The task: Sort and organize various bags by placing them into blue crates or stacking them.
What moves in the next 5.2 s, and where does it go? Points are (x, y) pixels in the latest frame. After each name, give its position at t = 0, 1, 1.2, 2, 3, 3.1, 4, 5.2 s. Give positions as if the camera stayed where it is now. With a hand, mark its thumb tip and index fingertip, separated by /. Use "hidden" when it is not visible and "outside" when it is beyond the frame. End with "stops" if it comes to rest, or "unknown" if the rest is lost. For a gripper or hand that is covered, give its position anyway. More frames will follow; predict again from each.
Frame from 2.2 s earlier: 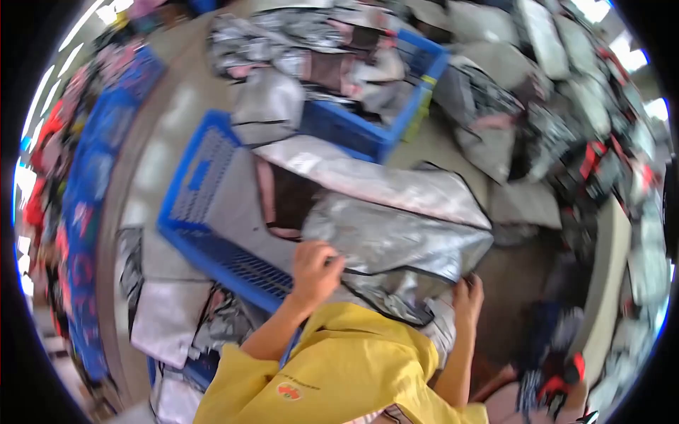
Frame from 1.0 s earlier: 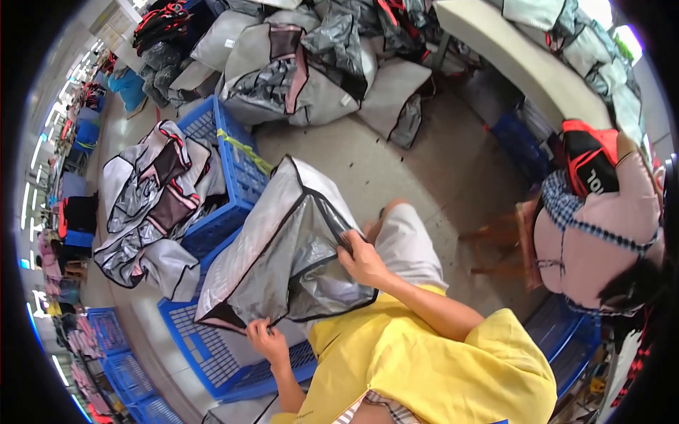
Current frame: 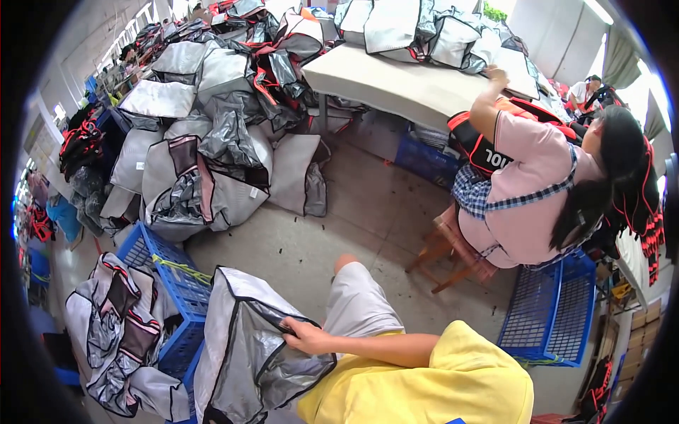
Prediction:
grey and silver bag with black trim: (255, 344) (253, 140) outside hidden hidden hidden hidden hidden
black thread snips with red string: (286, 329) (360, 296) (368, 292) (354, 288) hidden hidden hidden hidden
left hand: (211, 416)/(204, 420) (292, 77)/(274, 95) outside (191, 316)/(194, 316) (162, 376)/(168, 374) (159, 365)/(164, 364) (281, 371)/(277, 374) (280, 327)/(278, 330)
right hand: (285, 335)/(283, 326) (357, 299)/(356, 295) (362, 294)/(362, 290) (352, 293)/(353, 294) (325, 292)/(331, 289) (334, 293)/(343, 287) (311, 303)/(312, 301) (342, 309)/(331, 317)

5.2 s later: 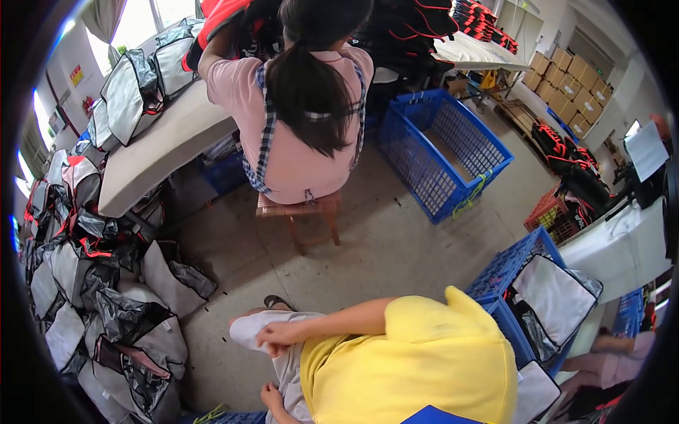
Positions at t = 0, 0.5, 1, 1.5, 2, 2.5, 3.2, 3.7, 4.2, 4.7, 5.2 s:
black thread snips with red string: hidden hidden hidden (489, 201) (535, 145) (528, 136) (480, 159) (470, 178) (450, 235) (433, 217) (394, 298)
left hand: (268, 381)/(271, 384) (197, 380)/(199, 381) unknown
right hand: (258, 335)/(263, 346) (476, 210)/(480, 203) (439, 211)/(439, 210) (482, 205)/(483, 200) (531, 148)/(540, 147) (522, 141)/(531, 135) (476, 167)/(474, 170) (469, 189)/(466, 184) (452, 244)/(448, 244) (434, 230)/(431, 230) (399, 306)/(397, 305)

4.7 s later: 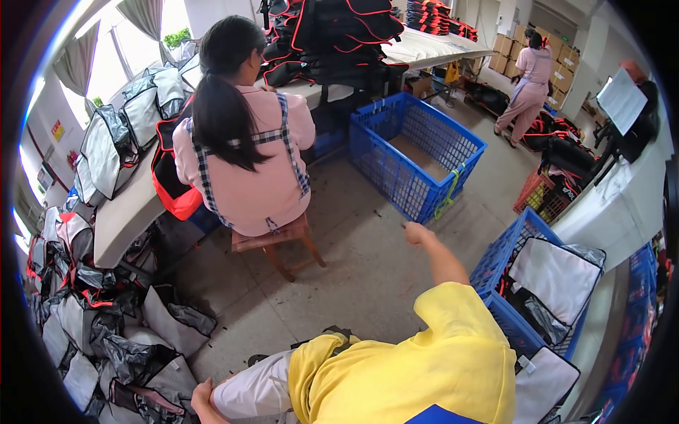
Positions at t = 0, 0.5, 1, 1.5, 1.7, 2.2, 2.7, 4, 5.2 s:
black thread snips with red string: (405, 226) (383, 311) (369, 278) (316, 307) (293, 318) (236, 341) (234, 328) (184, 409) hidden
left hand: (209, 378)/(208, 387) (210, 378)/(210, 387) (216, 378)/(217, 385) (220, 378)/(220, 383) (243, 390)/(249, 394) outside outside outside outside
right hand: (409, 238)/(406, 239) (389, 318)/(387, 317) (376, 286)/(378, 287) (329, 304)/(326, 300) (301, 305)/(294, 301) (235, 344)/(235, 345) (234, 330)/(234, 330) (156, 393)/(157, 407) outside

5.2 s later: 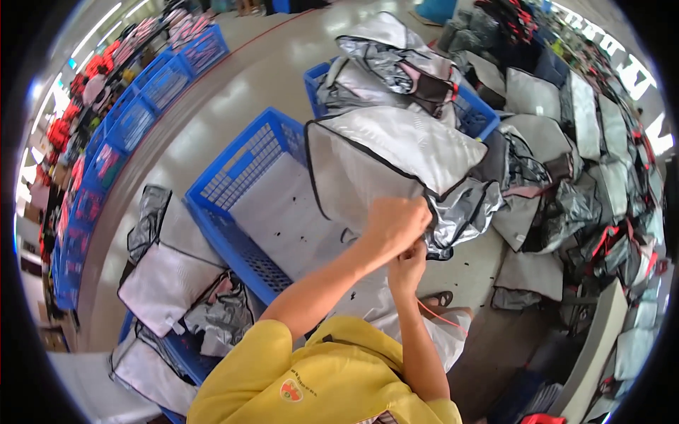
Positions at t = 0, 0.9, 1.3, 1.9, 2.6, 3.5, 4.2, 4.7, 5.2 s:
grey and silver bag with black trim: (398, 175) (543, 275) hidden hidden (511, 287) (492, 287) (484, 249) (432, 213) (493, 219)
black thread snips with red string: hidden hidden hidden hidden hidden hidden hidden (483, 290) (543, 290)
right hand: (395, 249)/(405, 243) (491, 260)/(492, 256) (480, 284)/(476, 286) (446, 287)/(452, 288) (432, 284)/(441, 285) (424, 279)/(428, 283) (422, 298)/(427, 291) (472, 278)/(469, 284) (536, 276)/(528, 283)

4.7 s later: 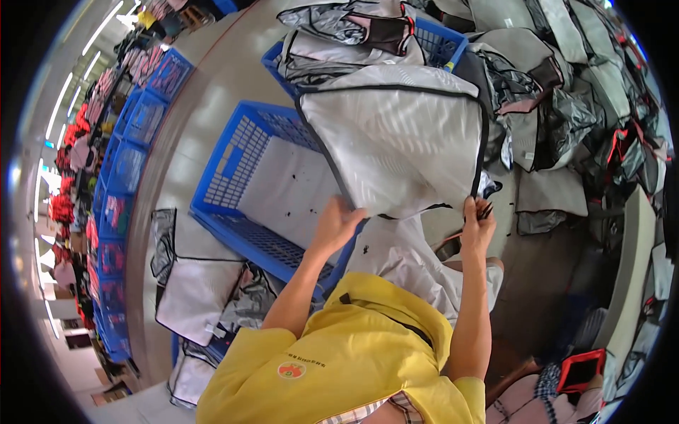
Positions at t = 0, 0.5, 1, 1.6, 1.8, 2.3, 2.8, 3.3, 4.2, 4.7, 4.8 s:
grey and silver bag with black trim: (395, 143) (432, 121) (412, 157) (418, 163) (420, 168) (423, 170) (429, 172) stops
black thread snips with red string: (485, 211) (549, 197) (495, 218) (497, 222) (497, 224) (384, 198) (385, 202) (385, 200) (374, 209) (361, 215) (365, 217)
left hand: (353, 202)/(342, 206) (348, 184)/(337, 194) (336, 205)/(323, 202) (345, 159)/(354, 179) (350, 172)/(350, 187) (340, 176)/(343, 186) (345, 196)/(337, 189) (337, 194)/(337, 193) (341, 196)/(344, 203) stops
right hand: (469, 200)/(469, 208) (536, 182)/(530, 192) (489, 208)/(489, 221) (492, 215)/(493, 223) (487, 215)/(488, 210) (374, 193)/(370, 178) (376, 197)/(371, 178) (374, 208)/(383, 181) (368, 215)/(376, 204) (365, 222)/(370, 212) (368, 221)/(374, 210)

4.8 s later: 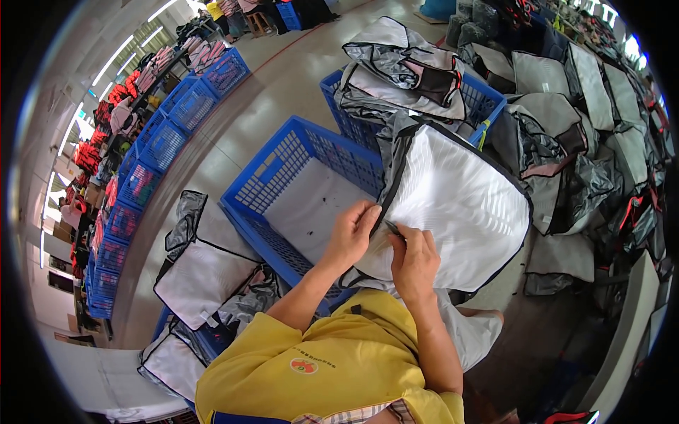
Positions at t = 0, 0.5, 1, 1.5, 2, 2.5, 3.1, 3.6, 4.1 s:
grey and silver bag with black trim: (451, 207) (459, 213) (451, 214) (455, 221) (441, 173) (440, 171) (444, 170) (429, 178) (421, 183)
black thread snips with red string: (394, 230) (434, 185) (452, 190) (493, 290) (467, 298) (464, 302) (462, 298) (459, 299) (469, 293)
left hand: (378, 209)/(378, 217) (389, 240)/(409, 214) (387, 261)/(393, 254) (393, 258)/(390, 253) (386, 128)/(378, 125) (388, 117)/(383, 111) (395, 127)/(389, 121) (376, 135)/(371, 128) (364, 144)/(360, 133)
right hand: (395, 235)/(403, 225) (420, 180)/(435, 173) (434, 189)/(432, 187) (494, 277)/(478, 289) (468, 292)/(454, 304) (462, 292)/(449, 301) (465, 293)/(452, 302) (456, 288)/(443, 298) (464, 282)/(452, 289)

